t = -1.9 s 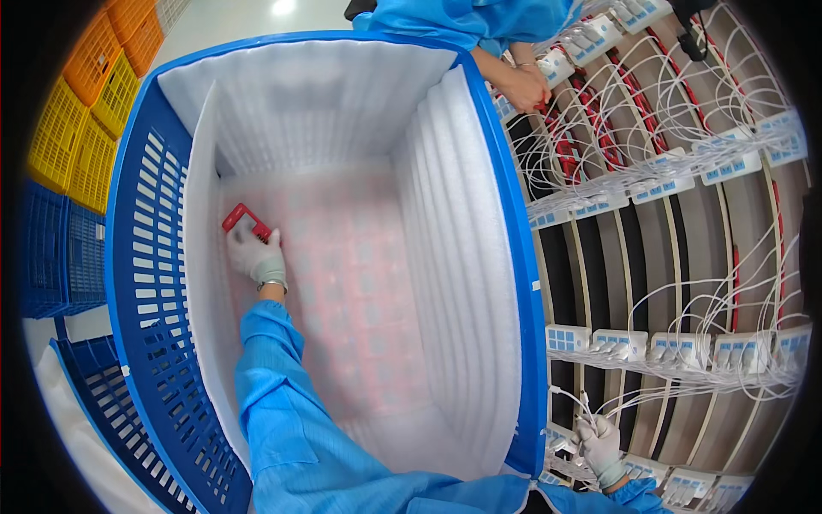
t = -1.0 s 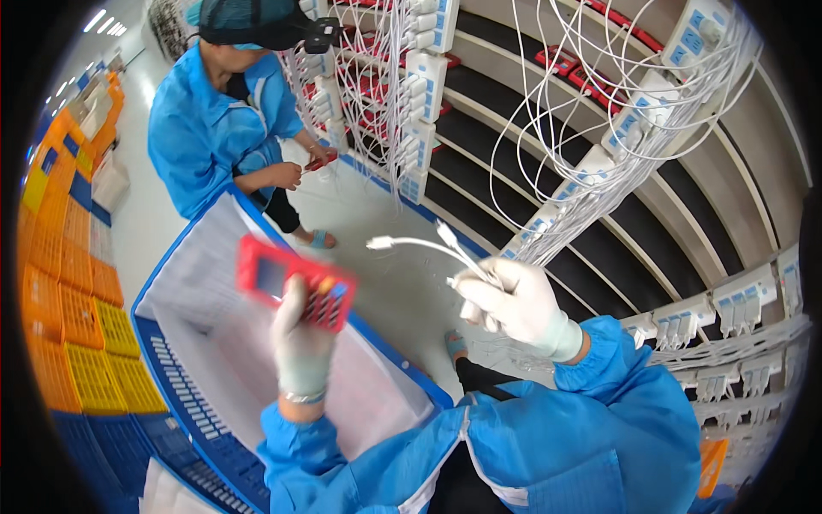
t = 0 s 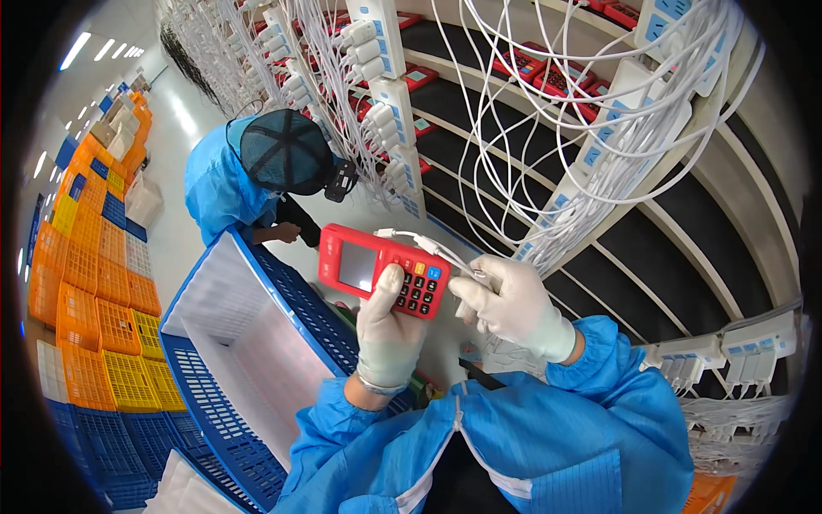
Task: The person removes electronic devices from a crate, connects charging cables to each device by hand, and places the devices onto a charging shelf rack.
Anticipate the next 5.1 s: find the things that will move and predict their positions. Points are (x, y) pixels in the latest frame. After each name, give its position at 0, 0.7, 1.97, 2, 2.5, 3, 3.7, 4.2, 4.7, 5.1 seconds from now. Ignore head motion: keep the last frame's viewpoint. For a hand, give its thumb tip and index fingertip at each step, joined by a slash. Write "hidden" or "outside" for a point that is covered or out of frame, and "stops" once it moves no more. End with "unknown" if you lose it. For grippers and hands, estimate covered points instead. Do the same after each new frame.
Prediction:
red handheld card terminal: (383, 271) (453, 41) hidden hidden hidden hidden hidden hidden hidden hidden
white foam cover sheet: (272, 379) hidden (325, 380) (327, 379) (329, 373) (324, 370) (212, 395) outside outside outside
bunch of white charging cables: (460, 263) (524, 324) (427, 376) (427, 378) (425, 390) (445, 379) (381, 376) (346, 410) (347, 425) (340, 412)
left hand: (395, 269)/(395, 242) (452, 38)/(440, 30) (382, 428)/(369, 404) (383, 428)/(370, 403) (374, 420)/(371, 399) (368, 416)/(367, 402) (191, 464)/(184, 457) outside outside outside
right hand: (455, 284)/(459, 295) (555, 333)/(525, 322) (437, 382)/(431, 368) (438, 385)/(432, 370) (436, 397)/(429, 384) (456, 386)/(449, 374) (401, 378)/(388, 370) (358, 405)/(349, 400) (357, 420)/(349, 415) (356, 409)/(346, 403)

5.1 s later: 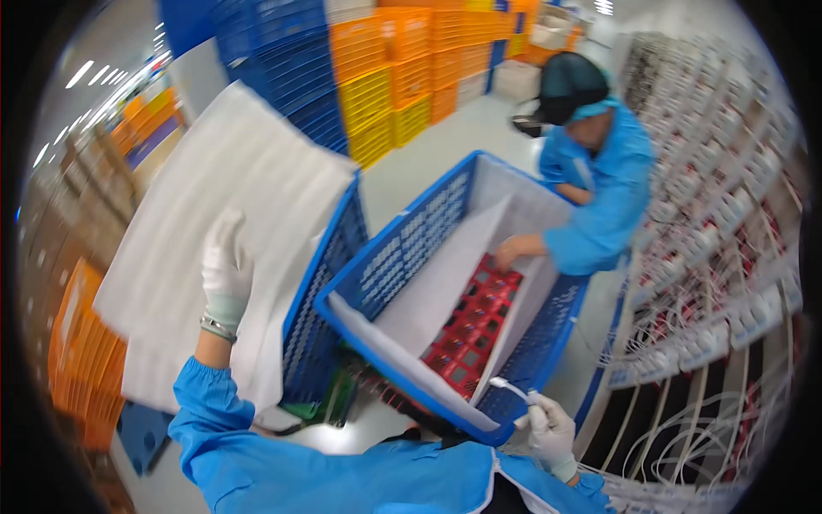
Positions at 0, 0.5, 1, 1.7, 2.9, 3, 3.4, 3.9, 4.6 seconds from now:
red handheld card terminal: hidden hidden hidden hidden (452, 398) (452, 397) (437, 394) (425, 379) (565, 343)
white foam liner sheet: (527, 308) (527, 308) (527, 308) (494, 342) (535, 342) stops
bunch of white charging cables: (520, 393) (525, 404) (591, 406) (588, 466) (564, 462) (568, 468) (563, 474) (573, 475) (589, 426)
left hand: (241, 256)/(233, 217) (272, 326)/(270, 299) (385, 225)/(395, 209) (473, 316)/(473, 300) (453, 406)/(470, 407) (454, 405)/(468, 406) (453, 410)/(463, 411) (446, 393)/(455, 393) (549, 343)/(561, 333)
right hand: (532, 409)/(529, 397) (534, 416)/(530, 407) (594, 414)/(586, 407) (589, 469)/(581, 466) (564, 464)/(557, 463) (564, 470)/(557, 468) (560, 466)/(553, 461) (570, 462)/(566, 458) (577, 413)/(577, 402)

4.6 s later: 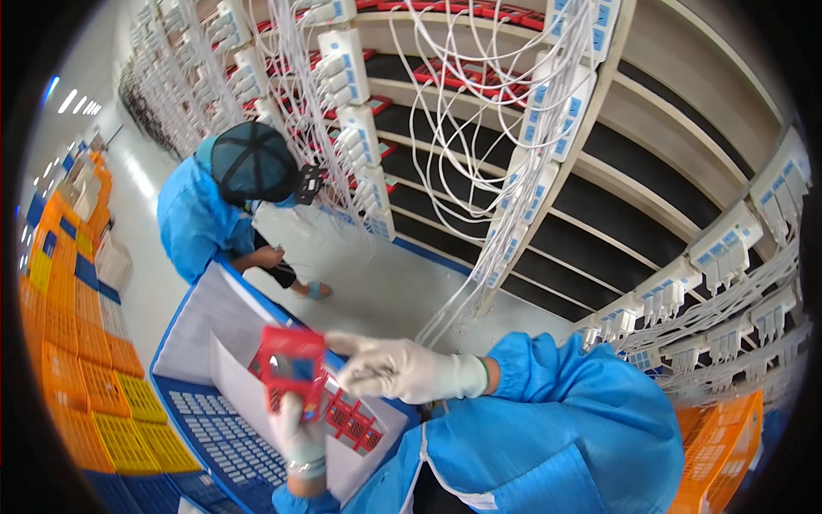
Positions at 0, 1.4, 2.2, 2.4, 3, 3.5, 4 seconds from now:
red handheld card terminal: (293, 370) (402, 215) (396, 70) hidden hidden hidden hidden
red handheld card terminal: (371, 401) (371, 401) (371, 401) (371, 401) (371, 401) (381, 400) (319, 394)
bunch of white charging cables: (379, 366) (472, 231) (521, 261) (509, 259) (425, 323) (443, 361) (436, 350)
left hand: (289, 396)/(284, 371) (410, 210)/(409, 204) (392, 60)/(388, 63) (402, 66)/(397, 62) (316, 393)/(318, 387) (396, 421)/(394, 413) (312, 392)/(312, 391)
right hand: (355, 393)/(346, 384) (461, 231)/(461, 245) (532, 255)/(507, 259) (514, 257)/(498, 268) (421, 319)/(418, 326) (446, 357)/(444, 360) (435, 347)/(431, 348)

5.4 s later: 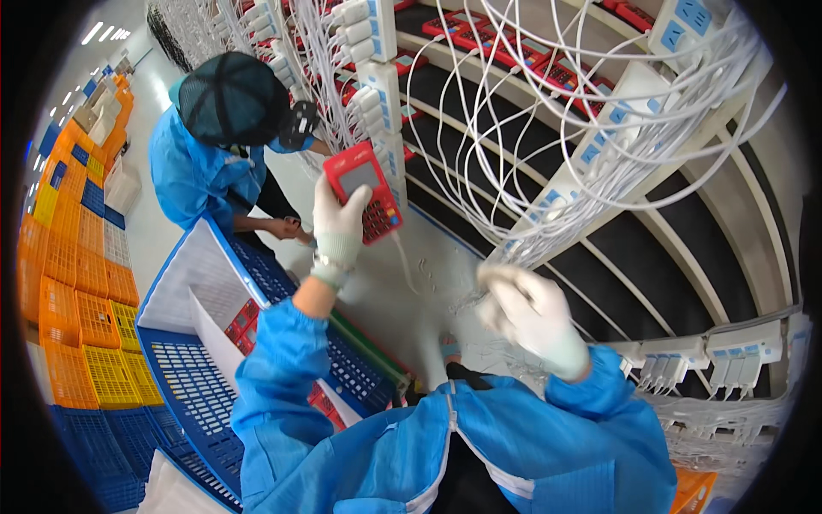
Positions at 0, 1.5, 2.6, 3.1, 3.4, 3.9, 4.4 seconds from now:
red handheld card terminal: (362, 193) (548, 150) stops
red handheld card terminal: hidden hidden (317, 406) (264, 364) (330, 329) (368, 299) (445, 109)
bunch of white charging cables: (491, 280) (451, 336) (406, 389) (356, 375) (387, 343) (437, 314) hidden
left hand: (365, 189)/(348, 167) (255, 289)/(258, 280) (338, 419)/(338, 415) (278, 369)/(290, 349) (333, 326)/(346, 310) (388, 305)/(374, 277) (444, 117)/(434, 100)
right hand: (495, 297)/(478, 293) (453, 340)/(447, 340) (405, 393)/(405, 386) (358, 381)/(359, 379) (385, 350)/(387, 353) (431, 321)/(429, 327) (496, 347)/(484, 336)

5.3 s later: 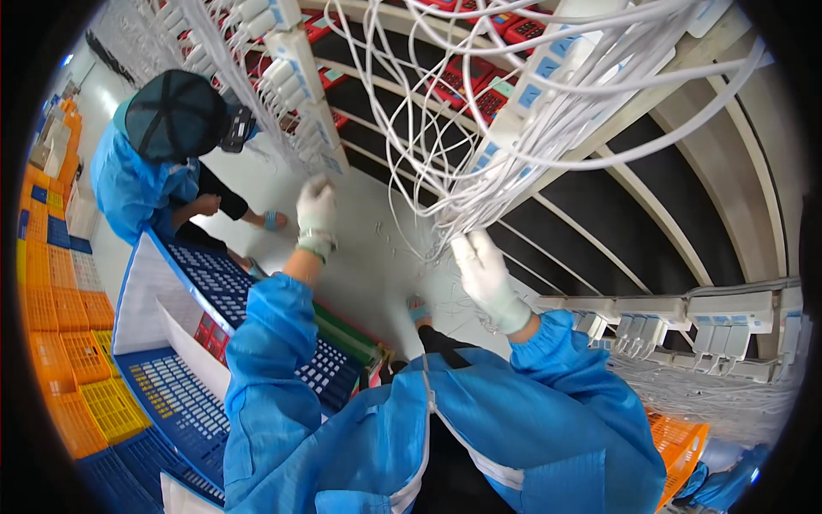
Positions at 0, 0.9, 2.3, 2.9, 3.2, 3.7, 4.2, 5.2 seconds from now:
bunch of white charging cables: (456, 231) (480, 209) (439, 280) (452, 255) (396, 273) (459, 435) (446, 402) (398, 345)
left hand: (327, 190)/(325, 179) (476, 239)/(474, 205) (433, 287)/(432, 286) (352, 293)/(345, 296) (289, 308)/(281, 291) (422, 432)/(428, 418) (409, 418)/(396, 406) (344, 376)/(328, 362)
right hand: (451, 238)/(451, 237) (497, 189)/(492, 185) (449, 268)/(434, 280) (579, 175)/(561, 183) (536, 205)/(519, 209) (454, 469)/(405, 420) (510, 384)/(469, 361) (429, 350)/(417, 341)

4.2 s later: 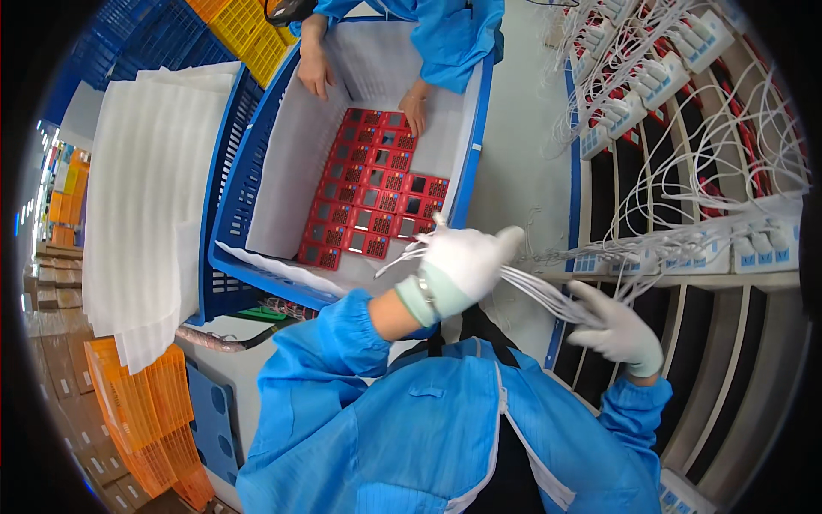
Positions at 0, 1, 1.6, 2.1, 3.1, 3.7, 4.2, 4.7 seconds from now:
red handheld card terminal: (369, 244) (369, 244) (363, 263) (353, 252) (560, 190) (598, 163) (633, 123) (702, 160)
bunch of white charging cables: (533, 285) (558, 220) (645, 240) (673, 287) (634, 235) (644, 220) (674, 296) (678, 252)
left hand: (498, 258)/(512, 237) (496, 187)/(505, 168) (361, 250)/(365, 256) (349, 237)/(356, 237) (561, 168)/(571, 171) (607, 163)/(610, 153) (636, 135)/(633, 116) (700, 150)/(702, 140)
right hand: (577, 335)/(575, 288) (575, 246)/(567, 236) (641, 264)/(626, 254) (660, 286)/(653, 268) (622, 234)/(605, 241) (634, 217)/(619, 220) (676, 311)/(664, 274) (700, 278)/(668, 244)

